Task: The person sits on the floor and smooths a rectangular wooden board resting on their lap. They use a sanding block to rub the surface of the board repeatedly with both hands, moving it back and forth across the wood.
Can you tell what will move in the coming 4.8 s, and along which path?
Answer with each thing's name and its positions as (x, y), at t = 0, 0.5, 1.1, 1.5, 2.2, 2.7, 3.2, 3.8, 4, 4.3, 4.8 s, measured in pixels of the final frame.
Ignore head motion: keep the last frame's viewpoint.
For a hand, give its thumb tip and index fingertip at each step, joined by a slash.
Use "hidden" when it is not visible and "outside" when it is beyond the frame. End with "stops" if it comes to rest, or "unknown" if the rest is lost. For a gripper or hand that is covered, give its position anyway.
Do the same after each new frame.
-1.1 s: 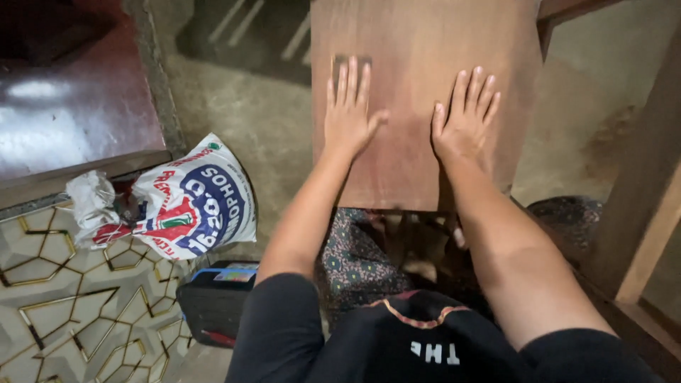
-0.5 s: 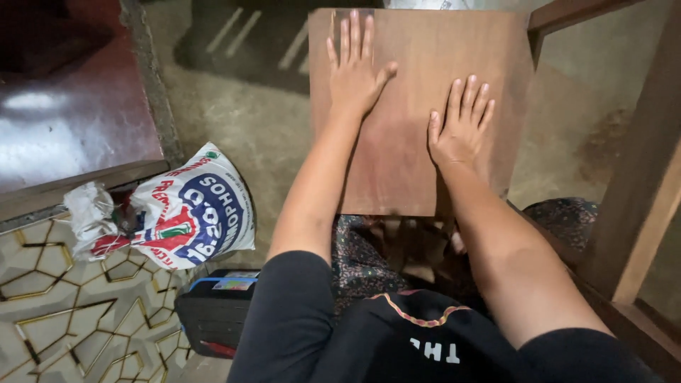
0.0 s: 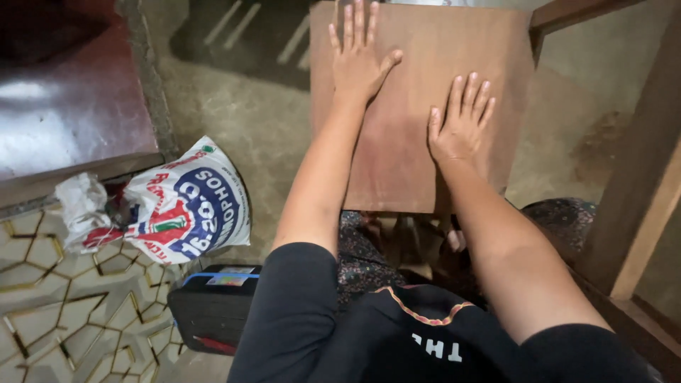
small dark sanding block: (355, 21) (356, 31) (354, 106) (355, 37) (348, 101) (350, 17) (341, 54) (337, 99) (337, 78) (338, 22) (327, 91)
left hand: (406, 53)/(372, 7) (401, 72)/(372, 22) (392, 142)/(368, 96) (385, 64)/(374, 28) (374, 119)/(364, 90) (373, 36)/(362, 2) (370, 72)/(356, 40) (367, 114)/(353, 84) (368, 96)/(353, 64) (367, 32)/(350, 2) (357, 104)/(339, 74)

